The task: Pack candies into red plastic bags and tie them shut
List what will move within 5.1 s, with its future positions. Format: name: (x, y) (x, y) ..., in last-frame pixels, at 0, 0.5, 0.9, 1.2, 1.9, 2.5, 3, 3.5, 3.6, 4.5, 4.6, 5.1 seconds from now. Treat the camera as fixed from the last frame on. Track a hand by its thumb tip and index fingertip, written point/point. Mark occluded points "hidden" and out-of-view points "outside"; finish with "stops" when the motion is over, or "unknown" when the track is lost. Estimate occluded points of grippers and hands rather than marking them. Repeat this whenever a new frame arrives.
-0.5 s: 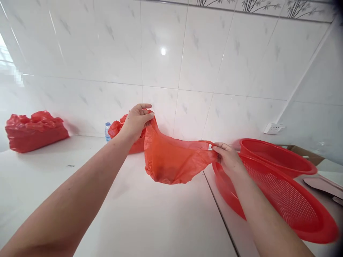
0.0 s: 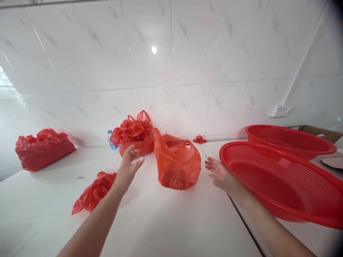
red plastic bag with candies: (178, 164) (177, 168) (174, 172) (175, 180) (175, 173) (173, 192) (179, 193) (178, 193) (178, 194) (179, 193) (179, 191) (179, 179)
right hand: (211, 175)/(208, 156) (184, 158)/(183, 155) (198, 158)/(190, 153) (200, 161)/(183, 160) (198, 152)/(198, 153) (174, 177)/(170, 166) (179, 167)/(179, 172) (184, 165)/(175, 170) (181, 168)/(173, 171) (182, 174)/(178, 171) (183, 168)/(179, 166) (196, 165)/(196, 161)

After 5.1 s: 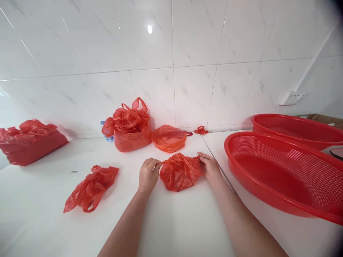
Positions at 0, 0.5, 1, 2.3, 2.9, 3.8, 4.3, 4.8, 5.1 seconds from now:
red plastic bag with candies: (181, 173) (180, 171) (180, 171) (180, 173) (176, 178) (175, 179) (175, 179) stops
left hand: (159, 164)/(162, 166) (157, 165)/(159, 167) (159, 166)/(160, 169) (166, 173)/(169, 175) (166, 172)/(168, 166) (171, 174)/(172, 168) (166, 174)/(170, 175) (168, 171)/(167, 166) (165, 168)/(166, 167)
right hand: (199, 157)/(198, 153) (199, 158)/(199, 154) (201, 156)/(203, 150) (191, 157)/(186, 156) (183, 173)/(177, 164) (176, 176)/(173, 166) (177, 173)/(175, 175) (180, 170)/(178, 162) (173, 175)/(174, 164)

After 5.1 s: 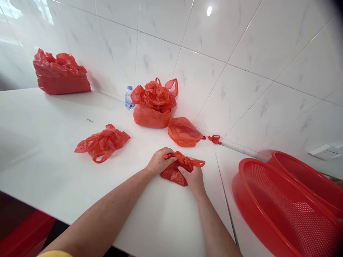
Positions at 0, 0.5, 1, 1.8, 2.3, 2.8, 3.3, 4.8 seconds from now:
left hand: (175, 157)/(176, 157) (173, 162)/(175, 165) (174, 155)/(172, 158) (172, 159)/(168, 162) (171, 157)/(166, 160) (175, 158)/(169, 159) (175, 161)/(175, 158) (167, 147)/(164, 153)
right hand: (180, 166)/(184, 158) (183, 165)/(183, 168) (193, 160)/(187, 159) (207, 159)/(200, 161) (209, 159)/(202, 161) (205, 159)/(199, 157) (196, 163)/(196, 156) (194, 164)/(190, 163)

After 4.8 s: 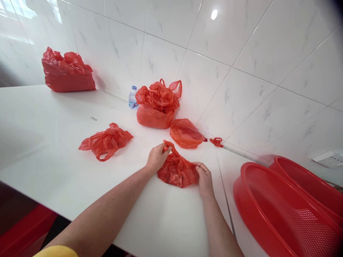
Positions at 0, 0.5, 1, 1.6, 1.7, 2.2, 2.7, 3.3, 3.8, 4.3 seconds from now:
red plastic bag with candies: (177, 170) (175, 169) (177, 169) (177, 170) (177, 170) (177, 171) (179, 171) (183, 171) (186, 173) (187, 172)
left hand: (170, 148)/(166, 154) (172, 148)/(174, 151) (178, 155)/(177, 142) (174, 158)/(179, 146) (174, 160)/(180, 148) (176, 159)/(177, 145) (173, 157)/(177, 147) (175, 160)/(179, 162) (173, 165)/(178, 169) (178, 165)/(184, 158)
right hand: (196, 166)/(192, 165) (185, 169)/(187, 160) (184, 170)/(184, 164) (184, 170)/(183, 164) (184, 170)/(183, 164) (184, 170)/(183, 164) (192, 162)/(190, 158) (194, 156)/(193, 157) (197, 160)/(196, 160) (198, 160)/(199, 161)

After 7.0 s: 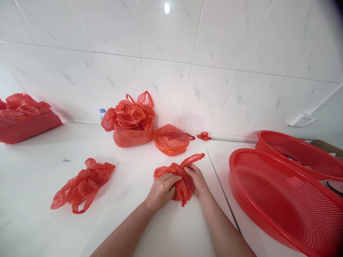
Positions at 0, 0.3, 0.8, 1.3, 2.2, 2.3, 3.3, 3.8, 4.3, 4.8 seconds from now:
red plastic bag with candies: (179, 183) (179, 183) (179, 183) (180, 183) (181, 184) (181, 183) (134, 188) (108, 190) (97, 184) (47, 186)
crumpled red plastic bag: (84, 186) (84, 186) (84, 186) (84, 186) (84, 186) (84, 186) (84, 186) (87, 174) (78, 174) (1, 192)
left hand: (170, 184)/(182, 179) (170, 185)/(183, 182) (171, 185)/(175, 189) (174, 191)/(175, 196) (178, 196)/(179, 197) (180, 194)/(183, 190) (121, 191)/(126, 191) (100, 186)/(83, 168) (78, 187)/(82, 179) (33, 182)/(5, 174)

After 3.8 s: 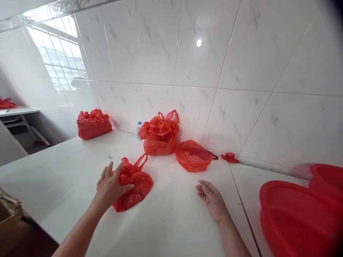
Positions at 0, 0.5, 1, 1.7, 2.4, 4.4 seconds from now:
red plastic bag with candies: (134, 188) (127, 181) (100, 171) stops
crumpled red plastic bag: (123, 169) (117, 168) (80, 168) (71, 177) stops
left hand: (131, 181)/(123, 163) (117, 177)/(120, 172) (96, 166)/(86, 157) (167, 174)/(163, 165) (180, 168)/(181, 162) unknown
right hand: (204, 185)/(201, 182) (204, 184)/(201, 181) (205, 184)/(201, 181) (192, 183)/(190, 185) (191, 170)/(193, 178) (194, 179)/(193, 177)

